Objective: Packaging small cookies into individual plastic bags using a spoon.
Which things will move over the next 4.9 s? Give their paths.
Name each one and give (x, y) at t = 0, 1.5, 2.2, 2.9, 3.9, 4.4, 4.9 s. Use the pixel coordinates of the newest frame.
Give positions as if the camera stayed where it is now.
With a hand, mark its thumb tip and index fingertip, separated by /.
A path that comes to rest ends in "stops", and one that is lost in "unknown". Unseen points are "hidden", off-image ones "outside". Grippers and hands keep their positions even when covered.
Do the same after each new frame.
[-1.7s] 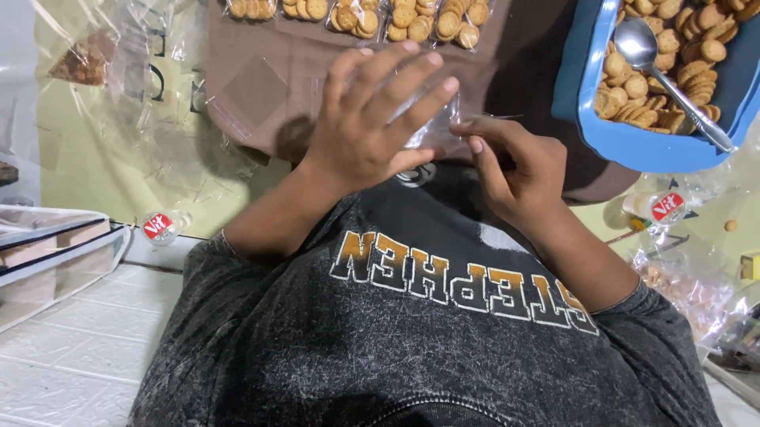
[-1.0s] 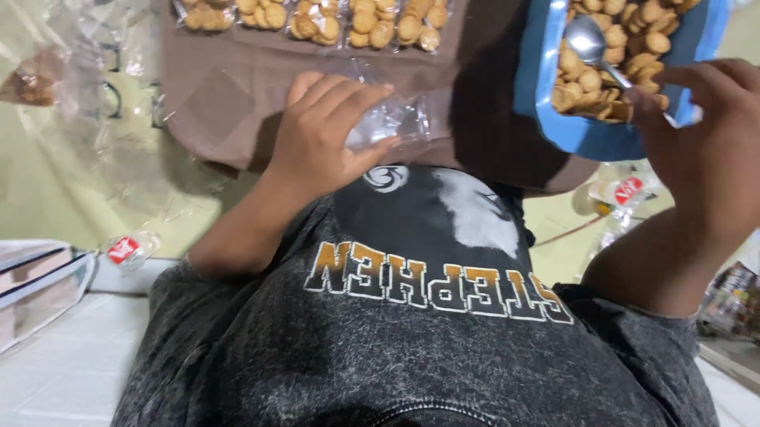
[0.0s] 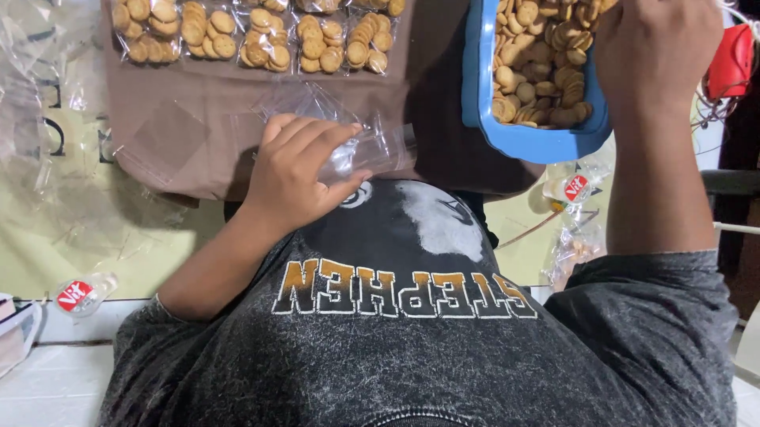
metal spoon: hidden (575, 55) (532, 69) (521, 75) (487, 88) (490, 62) (567, 54)
small clear plastic bag: (374, 147) (429, 95) (429, 89) (425, 89) (412, 118) (406, 93) (398, 112)
left hand: (374, 172)/(356, 138) (421, 130)/(421, 70) (424, 117)/(425, 56) (422, 127)/(425, 66) (419, 88)/(413, 95) (401, 67)/(403, 79) (384, 83)/(384, 98)

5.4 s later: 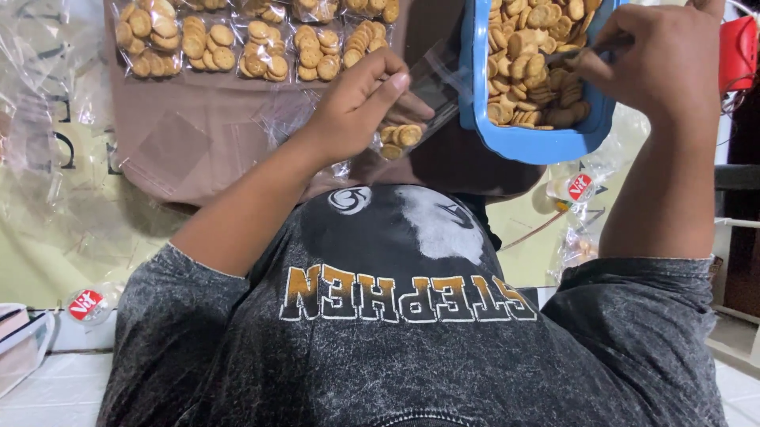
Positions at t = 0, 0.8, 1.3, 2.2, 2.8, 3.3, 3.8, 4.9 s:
metal spoon: (563, 57) (580, 61) (575, 66) (553, 59) (572, 45) (587, 31) (606, 14) (571, 59)
small clear plastic bag: (412, 121) (446, 122) (443, 119) (439, 112) (484, 84) (502, 80) (463, 88) (427, 157)
left hand: (404, 79)/(403, 94) (470, 79)/(461, 87) (473, 80)/(459, 87) (469, 62)/(479, 70) (516, 29)/(515, 44) (525, 57)/(535, 50) (476, 101)/(495, 59) (440, 185)/(455, 126)
right hand: (580, 51)/(605, 43) (601, 62)/(630, 49) (604, 63)/(625, 58) (573, 57)/(599, 48) (609, 45)/(628, 36) unknown

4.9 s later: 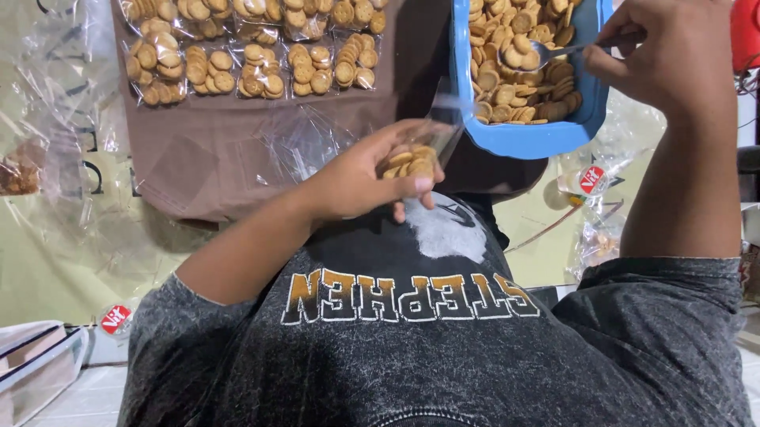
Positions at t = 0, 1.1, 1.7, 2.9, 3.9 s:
metal spoon: (563, 51) (541, 82) (525, 89) (529, 100) (495, 109)
small clear plastic bag: (416, 158) (450, 142) (452, 140) (453, 146) (447, 150)
left hand: (429, 184)/(442, 126) (471, 163)/(474, 108) (465, 163)/(473, 112) (447, 122)/(480, 108) (465, 179)/(471, 114)
right hand: (589, 49)/(609, 39) (578, 70)/(601, 64) (560, 70)/(582, 75) (578, 86)/(610, 79) (529, 78)/(571, 103)

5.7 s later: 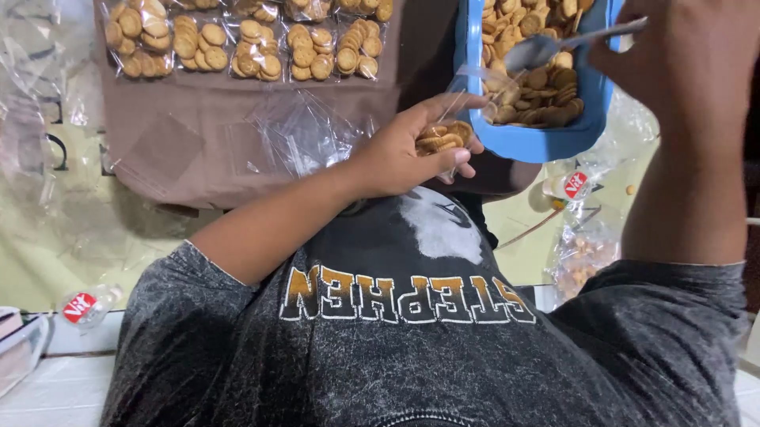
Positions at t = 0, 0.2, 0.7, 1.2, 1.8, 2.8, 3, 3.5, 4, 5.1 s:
metal spoon: (570, 43) (564, 58) (559, 62) (595, 53) (614, 42) (529, 107) stops
small clear plastic bag: (449, 133) (449, 135) (447, 136) (453, 143) (446, 133) (369, 200) (358, 199) (370, 205) (375, 199) (378, 196)
left hand: (464, 155)/(483, 105) (465, 157)/(484, 107) (464, 156)/(480, 106) (467, 165)/(473, 101) (462, 150)/(477, 104) (390, 210)/(391, 210) (381, 200)/(377, 206) (369, 181)/(359, 218) (370, 169)/(361, 217) (367, 171)/(371, 164)
right hand: (592, 37)/(621, 25) (590, 51)/(611, 42) (582, 56)/(610, 48) (638, 50)/(670, 36) (651, 56)/(679, 54) (389, 215)/(360, 163) (397, 193)/(358, 173) (388, 184)/(359, 166) (399, 169)/(380, 160) (401, 164)/(392, 162)

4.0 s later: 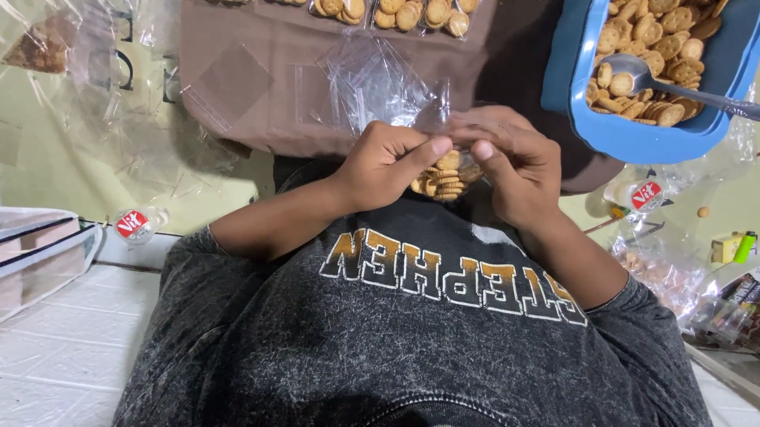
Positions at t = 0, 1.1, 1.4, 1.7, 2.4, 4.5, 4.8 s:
small clear plastic bag: (442, 170) (448, 167) (450, 171) (455, 167) (440, 135) hidden hidden
left hand: (444, 136)/(422, 187) (441, 137)/(446, 131) (438, 129)/(445, 128) (453, 149)/(460, 126) (428, 110)/(437, 116) unknown
right hand: (478, 142)/(456, 128) (476, 136)/(466, 133) (482, 141)/(475, 126) (490, 147)/(482, 128) (446, 161)/(459, 131) (447, 154)/(438, 122) (453, 146)/(444, 126)

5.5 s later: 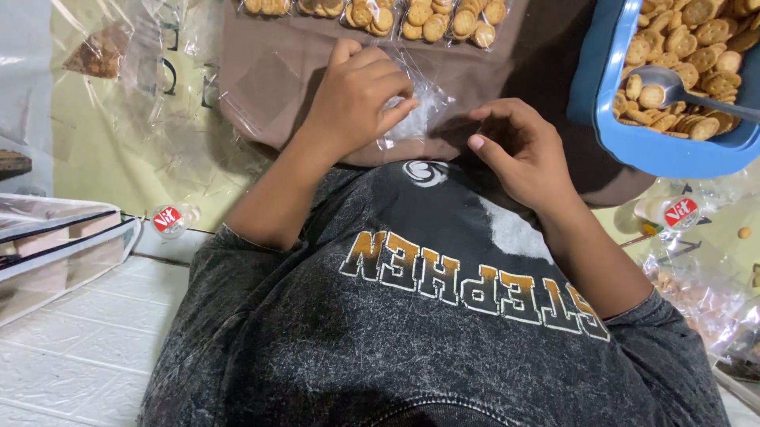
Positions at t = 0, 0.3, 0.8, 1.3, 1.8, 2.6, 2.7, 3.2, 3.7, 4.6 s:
small clear plastic bag: (416, 104) (432, 104) (439, 134) (465, 106) (461, 146) (491, 151) (492, 153) (472, 151) (462, 170) (461, 155)
left hand: (416, 99)/(400, 98) (419, 99)/(415, 93) (455, 148)/(440, 131) (429, 114)/(431, 103) (466, 152)/(438, 151) (475, 154)/(465, 155) (474, 153)/(467, 152) (473, 169)/(493, 125) (467, 203)/(488, 136) (467, 184)/(478, 145)
right hand: (473, 135)/(473, 119) (468, 131)/(487, 78) (468, 129)/(467, 125) (510, 113)/(493, 113) (460, 161)/(473, 122) (479, 159)/(488, 145) (477, 155)/(491, 149) (481, 176)/(468, 167) (463, 178)/(466, 166) (463, 187)/(455, 173)

